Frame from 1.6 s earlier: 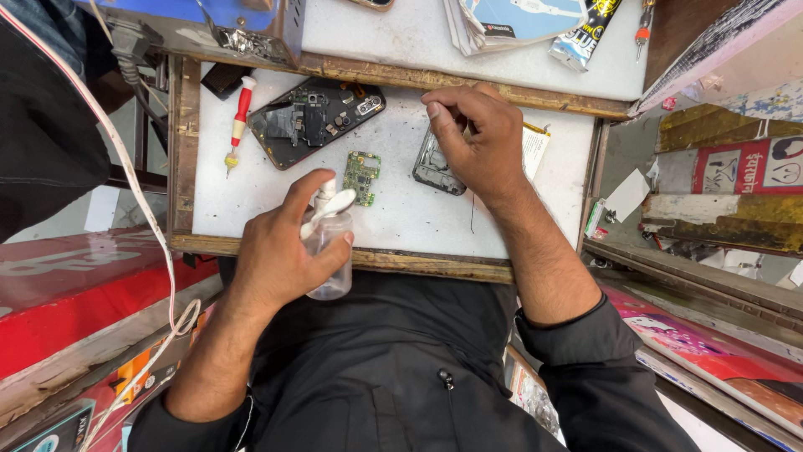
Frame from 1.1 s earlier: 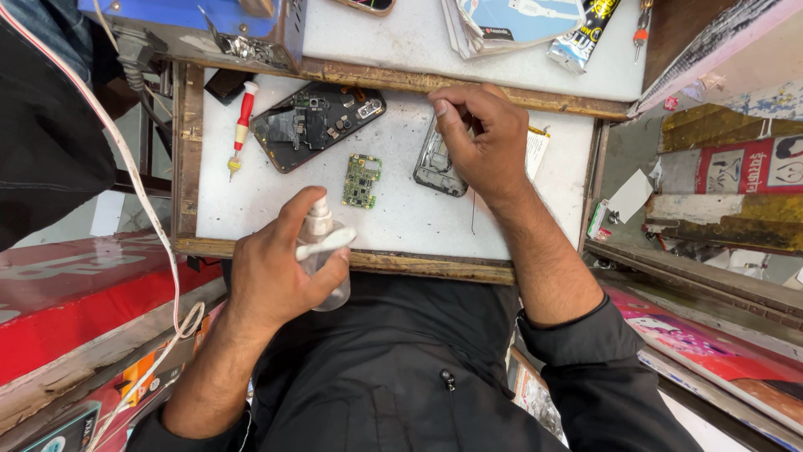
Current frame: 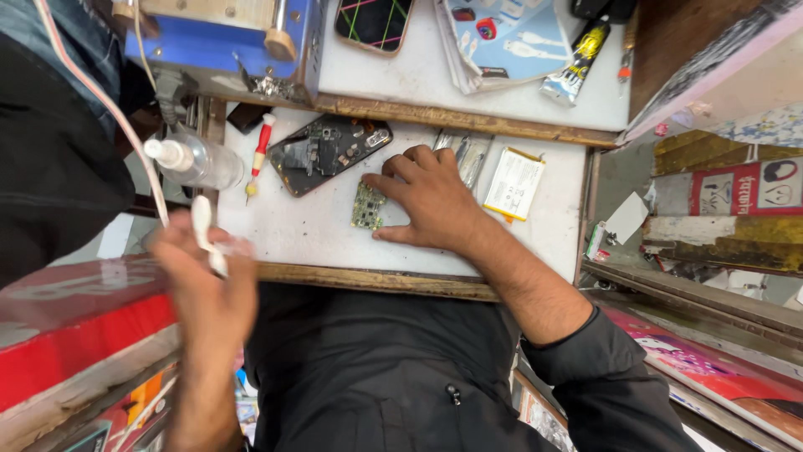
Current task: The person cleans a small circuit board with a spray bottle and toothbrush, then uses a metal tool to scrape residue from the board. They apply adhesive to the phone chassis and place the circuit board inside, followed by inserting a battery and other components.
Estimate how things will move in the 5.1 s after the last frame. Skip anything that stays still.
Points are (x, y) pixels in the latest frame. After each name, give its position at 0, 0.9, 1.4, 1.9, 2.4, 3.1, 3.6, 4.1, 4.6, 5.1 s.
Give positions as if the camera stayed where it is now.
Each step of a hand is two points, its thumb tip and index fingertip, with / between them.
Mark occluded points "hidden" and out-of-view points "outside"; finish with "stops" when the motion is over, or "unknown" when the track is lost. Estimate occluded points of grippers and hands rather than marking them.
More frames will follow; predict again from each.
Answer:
white toothbrush: (213, 254) (335, 262) (350, 249) (352, 248) (343, 273) (334, 273) (350, 224) (347, 256) (298, 263) (343, 247)
small green circuit board: (369, 205) (366, 213) (363, 215) (360, 215) (360, 217) (361, 219) (366, 221) (367, 222) (376, 213) (360, 224)
left hand: (242, 243)/(188, 216) (335, 277)/(336, 221) (344, 279)/(344, 226) (349, 281)/(350, 228) (338, 305)/(347, 251) (330, 309)/(338, 251) (341, 272)/(343, 218) (347, 285)/(343, 232) (301, 288)/(285, 244) (336, 291)/(340, 245)
right hand: (377, 236)/(367, 178) (374, 240)/(382, 189) (372, 245)/(377, 196) (373, 243)/(378, 196) (372, 244)/(377, 195) (372, 249)/(377, 198) (373, 249)/(377, 198) (369, 247)/(376, 195) (374, 218)/(380, 209) (375, 241)/(362, 195)

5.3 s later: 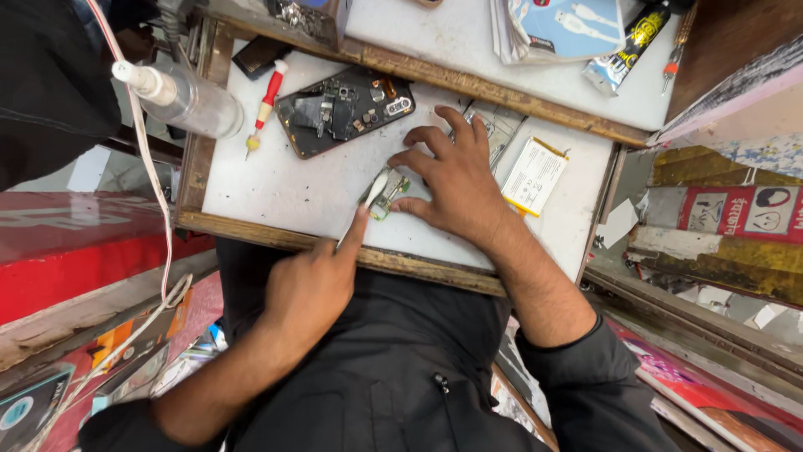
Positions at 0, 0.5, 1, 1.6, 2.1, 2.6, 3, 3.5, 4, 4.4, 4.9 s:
white toothbrush: (353, 223) (359, 223) (364, 233) (351, 199) (259, 181) (266, 200) stops
small green circuit board: (386, 193) (388, 191) (390, 192) (391, 189) (392, 192) (386, 187) (401, 179) (445, 139) (453, 143) (478, 172) (428, 218)
left hand: (345, 261)/(358, 212) (338, 262)/(356, 208) (347, 280)/(361, 229) (337, 260)/(344, 211) (311, 206)/(309, 180) (363, 187)/(364, 173) (374, 203)/(382, 191) (305, 199)/(300, 188) (311, 199)/(305, 173) (295, 85)/(265, 38) (325, 153)/(321, 152)
right hand: (396, 210)/(394, 163) (395, 212)/(396, 150) (394, 213)/(386, 167) (399, 210)/(395, 167) (430, 162)/(404, 151) (435, 164)/(420, 144) (410, 176)/(416, 194) (442, 149)/(461, 131) (442, 157)/(449, 122) (484, 171)/(474, 160) (425, 225)/(422, 197)

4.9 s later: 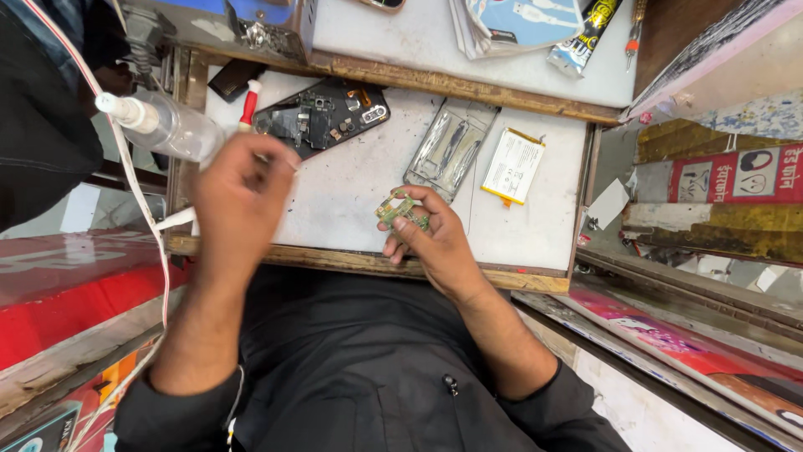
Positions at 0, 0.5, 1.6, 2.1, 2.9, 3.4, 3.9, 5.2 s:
small green circuit board: (403, 213) (404, 215) (402, 226) (405, 230) (407, 238) stops
thin metal scraper blade: hidden (367, 212) (376, 214) (378, 217) (383, 231) (378, 238) (379, 237) (375, 230)
left hand: (290, 157)/(286, 155) (359, 213)/(363, 205) (375, 216)/(373, 206) (374, 218)/(375, 213) (378, 234)/(381, 232) (370, 243)/(379, 235) (374, 245)/(374, 230) (368, 240)/(376, 230)
right hand: (400, 220)/(396, 193) (399, 219)/(401, 205) (393, 222)/(387, 220) (393, 227)/(392, 226) (395, 239)/(396, 239) (396, 243)/(395, 243) (393, 245)/(392, 243) (395, 249)/(391, 234)

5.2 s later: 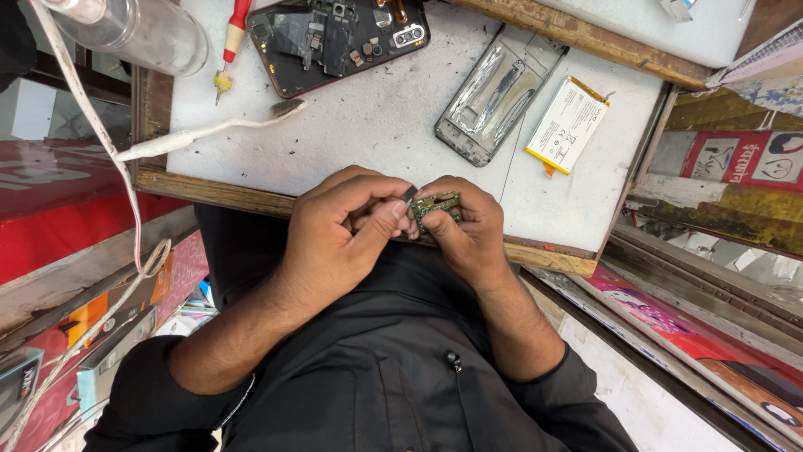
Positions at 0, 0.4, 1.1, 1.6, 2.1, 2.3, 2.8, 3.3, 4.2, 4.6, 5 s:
thin metal scraper blade: (409, 195) (415, 189) (415, 187) (414, 186) (416, 185) (419, 182) (424, 184) (424, 191) (425, 204) (429, 199) (429, 196)
left hand: (399, 205)/(410, 194) (406, 202)/(411, 187) (410, 197)/(410, 188) (408, 197)/(409, 190) (410, 196)/(411, 190) (413, 196)/(413, 187) (416, 197)/(419, 189) (418, 202)/(423, 201) (414, 217)/(425, 200) (423, 208)/(428, 189) (422, 203)/(425, 185)
right hand: (426, 217)/(421, 197) (425, 202)/(422, 197) (430, 192)/(421, 192) (429, 191)/(420, 191) (429, 191)/(421, 194) (432, 189)/(425, 194) (437, 190)/(430, 193) (438, 196)/(431, 201) (451, 212)/(438, 203) (442, 209)/(433, 199) (435, 203)/(432, 196)

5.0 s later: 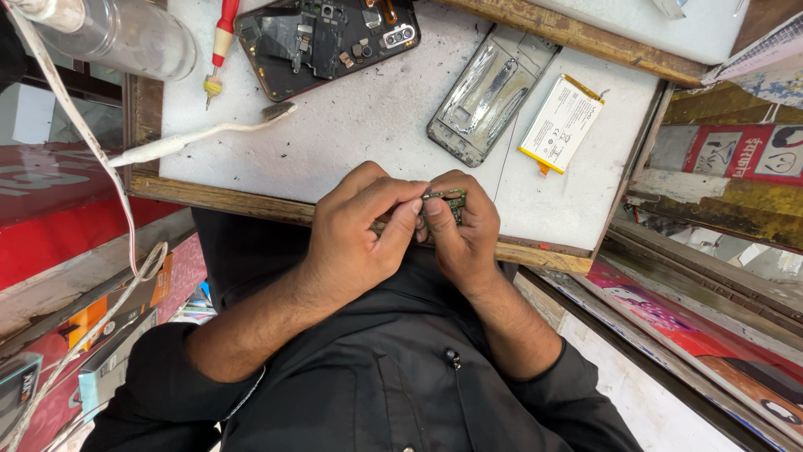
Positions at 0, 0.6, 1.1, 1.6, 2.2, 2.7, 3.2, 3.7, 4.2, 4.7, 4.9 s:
thin metal scraper blade: (425, 196) (426, 188) (406, 211) (418, 203) (423, 193) (428, 186) (427, 185) (424, 185) (418, 186) (420, 194) (415, 198)
left hand: (419, 203)/(421, 185) (417, 199)/(427, 191) (394, 208)/(399, 195) (405, 207)/(411, 190) (417, 199)/(415, 183) (421, 196)/(421, 177) (418, 196)/(423, 181) (416, 191)/(421, 181) (416, 194)/(414, 188) (418, 204)/(418, 201) (411, 204)/(412, 197)
right hand: (432, 203)/(429, 196) (432, 198)/(429, 195) (449, 209)/(436, 198) (435, 203)/(432, 193) (437, 197)/(435, 187) (436, 194)/(434, 190) (436, 193)/(435, 191) (430, 192)/(427, 192) (430, 195)/(424, 196) (429, 197)/(430, 199) (442, 201)/(428, 194)

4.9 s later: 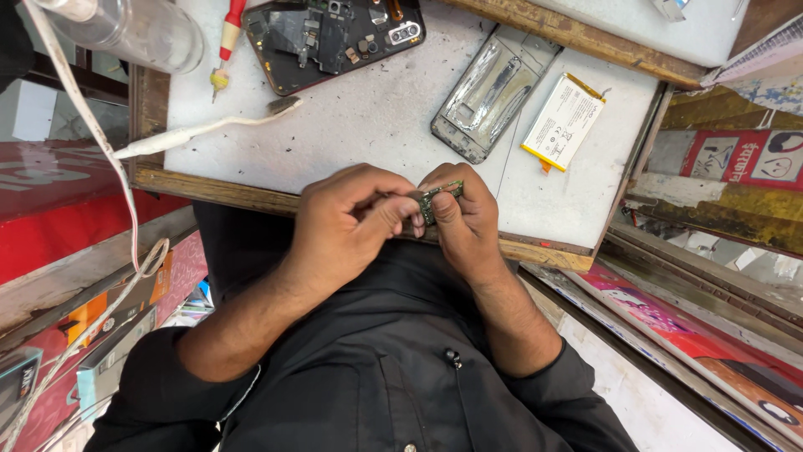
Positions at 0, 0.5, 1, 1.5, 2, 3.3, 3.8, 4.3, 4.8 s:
thin metal scraper blade: (415, 195) (421, 186) (425, 182) (433, 182) (425, 179) (425, 171) (427, 166) (403, 195) (421, 186)
left hand: (412, 201)/(413, 194) (411, 197)/(419, 185) (417, 193)/(419, 182) (420, 192)/(422, 186) (411, 187)/(420, 173) (415, 185)/(414, 173) (412, 178)/(412, 166) (389, 202)/(395, 194) (412, 197)/(414, 181)
right hand: (442, 198)/(429, 191) (435, 195)/(429, 191) (433, 191)/(427, 192) (438, 190)/(434, 194) (438, 188)/(433, 179) (427, 188)/(428, 192) (416, 195)/(421, 198) (440, 198)/(427, 194) (438, 197)/(430, 192)

